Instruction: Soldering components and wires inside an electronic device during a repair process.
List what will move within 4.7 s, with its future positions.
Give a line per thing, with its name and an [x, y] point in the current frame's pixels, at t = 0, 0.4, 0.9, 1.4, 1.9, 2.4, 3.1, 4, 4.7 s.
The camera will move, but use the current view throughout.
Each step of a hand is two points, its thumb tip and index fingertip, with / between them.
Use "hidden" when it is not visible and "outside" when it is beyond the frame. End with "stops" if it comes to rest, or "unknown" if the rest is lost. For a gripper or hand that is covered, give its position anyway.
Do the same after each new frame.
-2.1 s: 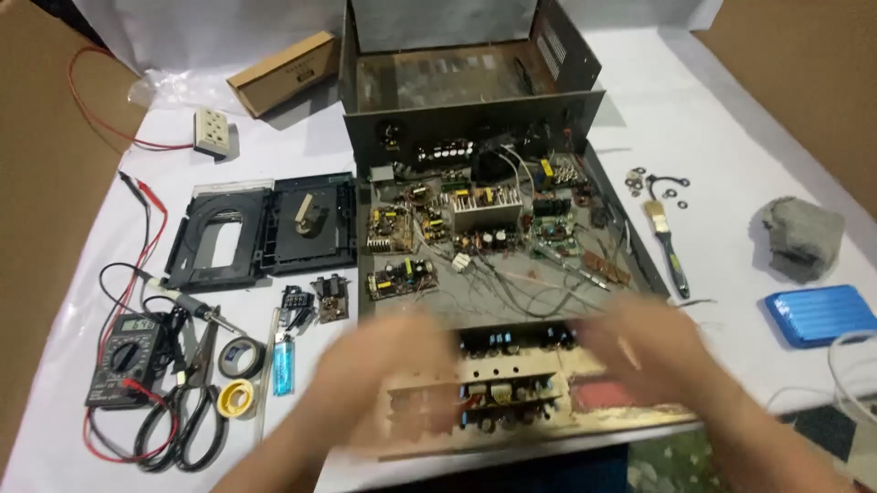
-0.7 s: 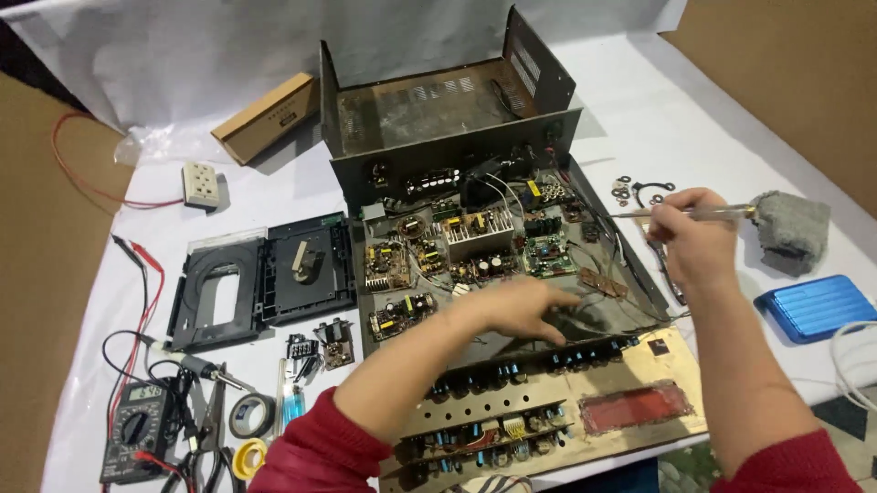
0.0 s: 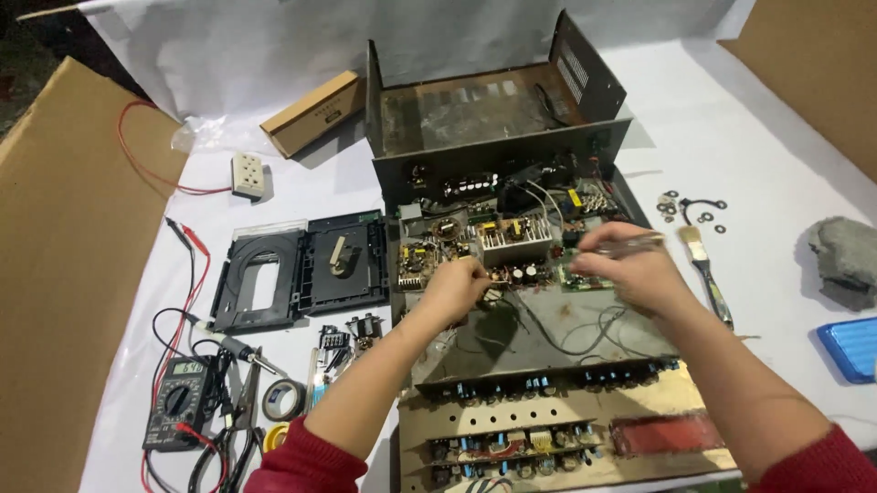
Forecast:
clear-handled tester screwdriver: [617, 248] [579, 232] [585, 238] [567, 246] [531, 239] [531, 248] stops
left hand: [486, 282]/[485, 280] [508, 280]/[506, 279] [503, 277]/[501, 279] [489, 284]/[489, 281] [474, 278]/[478, 277] stops
right hand: [572, 271]/[578, 251] [551, 254]/[557, 242] [561, 252]/[563, 242] [543, 263]/[550, 249] [510, 263]/[510, 255] [508, 264]/[508, 256] [511, 264]/[513, 257] [507, 265]/[510, 259] [504, 267]/[507, 261]

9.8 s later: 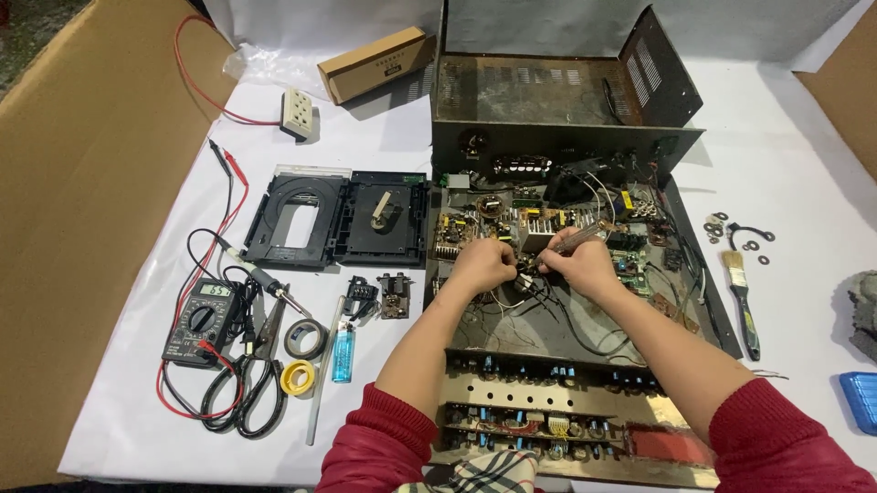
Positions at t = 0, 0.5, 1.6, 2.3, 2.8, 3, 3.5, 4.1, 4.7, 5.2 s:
clear-handled tester screwdriver: [569, 241] [570, 239] [539, 237] [539, 238] [539, 238] [539, 237] [541, 237] [550, 238] stops
left hand: [512, 269]/[512, 275] [512, 271]/[513, 272] [482, 249]/[486, 249] [483, 248]/[489, 247] [483, 249]/[490, 248] [482, 248]/[490, 248] [483, 250]/[490, 247] [496, 247]/[502, 245] stops
right hand: [544, 258]/[547, 252] [544, 259]/[548, 252] [519, 239]/[524, 237] [521, 244]/[525, 239] [519, 244]/[525, 238] [519, 244]/[525, 238] [519, 247]/[523, 242] [531, 243]/[535, 239] stops

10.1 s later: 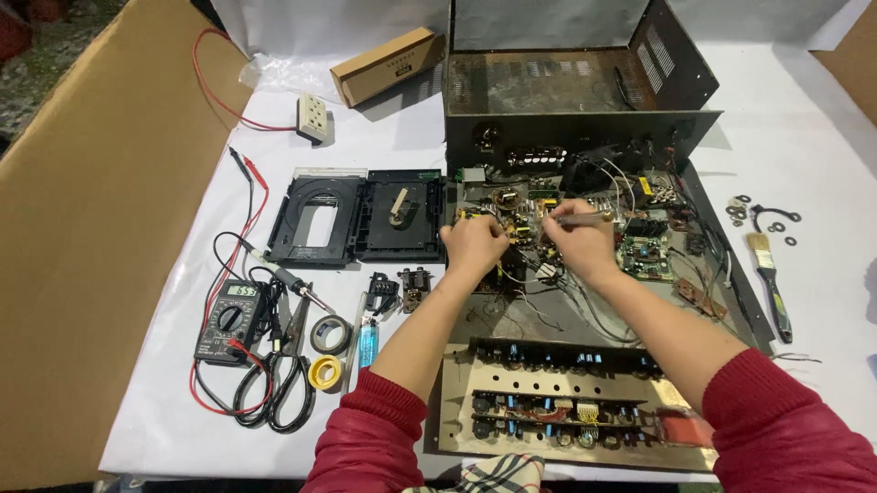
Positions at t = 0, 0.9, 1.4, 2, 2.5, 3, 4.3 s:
clear-handled tester screwdriver: [573, 219] [546, 194] stops
left hand: [502, 237]/[501, 242] [500, 230]/[503, 226] stops
right hand: [544, 222]/[549, 217] [530, 202]/[532, 201] [531, 208]/[534, 208] stops

